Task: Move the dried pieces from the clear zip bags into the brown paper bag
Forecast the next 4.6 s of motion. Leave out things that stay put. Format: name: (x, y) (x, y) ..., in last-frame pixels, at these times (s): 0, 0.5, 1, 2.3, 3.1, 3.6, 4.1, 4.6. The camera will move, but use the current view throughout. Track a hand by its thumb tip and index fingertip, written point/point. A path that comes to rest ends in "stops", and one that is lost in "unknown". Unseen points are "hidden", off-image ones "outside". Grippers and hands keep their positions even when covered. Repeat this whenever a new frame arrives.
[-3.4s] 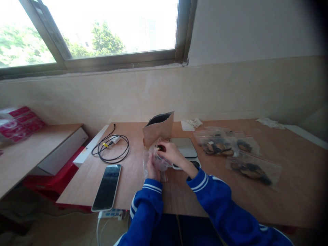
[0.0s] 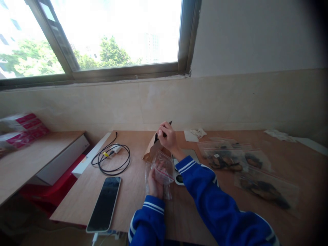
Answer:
brown paper bag: (155, 145) (154, 143) (157, 143) (161, 139) stops
clear zip bag: (162, 169) (165, 168) (164, 170) (162, 177) (161, 179) (168, 182) (174, 195) (174, 195)
clear zip bag: (224, 161) (224, 161) (224, 161) (224, 161) (225, 159) (236, 166) (202, 180) (197, 187)
left hand: (156, 167)/(158, 162) (157, 166)/(160, 161) (160, 167)/(158, 159) (156, 167)/(150, 163) (166, 183)/(163, 170) (172, 181)/(173, 170) (197, 182)/(195, 195) (193, 182)/(194, 191)
right hand: (160, 130)/(159, 136) (152, 131)/(154, 127) (157, 126)/(161, 131) (197, 166)/(192, 169) (226, 155)/(225, 151) (239, 169)/(240, 168) (197, 182)/(196, 186) (196, 190)/(191, 185)

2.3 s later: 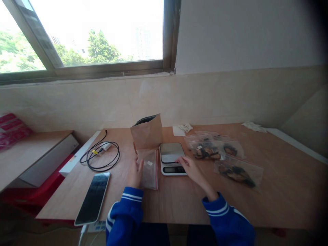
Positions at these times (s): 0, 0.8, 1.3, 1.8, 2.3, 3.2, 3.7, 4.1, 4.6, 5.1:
clear zip bag: (148, 169) (147, 171) (150, 172) (146, 178) stops
clear zip bag: (206, 150) (207, 151) (211, 155) (177, 167) (172, 173) (176, 179) (169, 187) (172, 185) (162, 165) (159, 165)
handful of dried pieces: hidden hidden hidden hidden hidden (175, 176) (164, 182) hidden hidden hidden
left hand: (144, 161)/(138, 158) (154, 176)/(152, 164) (158, 172)/(159, 163) (175, 170)/(175, 182) (172, 171)/(174, 178) (152, 169)/(157, 183) (160, 174)/(173, 173) (156, 173)/(161, 168) (153, 156)/(154, 154) unknown
right hand: (181, 157)/(177, 161) (208, 147)/(207, 144) (215, 157)/(216, 157) (176, 170)/(176, 174) (174, 177)/(171, 174) (194, 171)/(194, 182) (182, 178)/(187, 183) (177, 174)/(176, 173) (159, 162)/(162, 150) (154, 164)/(153, 153)

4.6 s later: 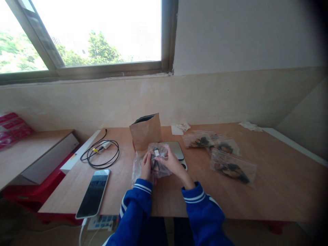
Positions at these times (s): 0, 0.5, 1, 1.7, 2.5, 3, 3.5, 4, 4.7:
clear zip bag: (159, 161) (157, 162) (149, 161) (146, 160) (146, 160) (147, 159) (147, 159) (147, 158) (150, 154)
handful of dried pieces: hidden hidden (152, 161) (156, 147) (157, 117) (138, 115) hidden hidden hidden
right hand: (156, 158)/(160, 147) (152, 161)/(151, 151) (147, 166)/(146, 157) (153, 150)/(154, 144) (158, 112)/(160, 110) (141, 116)/(135, 114) (140, 119)/(138, 121) (150, 138)/(147, 136) (153, 158)/(150, 154)

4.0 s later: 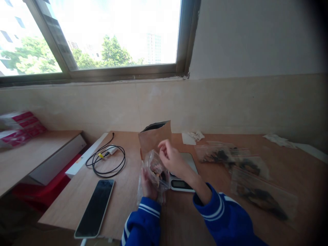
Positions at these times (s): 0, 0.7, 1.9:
clear zip bag: (156, 171) (160, 168) (166, 164)
left hand: (146, 167)/(154, 162) (160, 177)/(157, 163) (167, 175)/(163, 168)
right hand: (162, 150)/(158, 148) (164, 173)/(160, 168) (165, 172)/(165, 163)

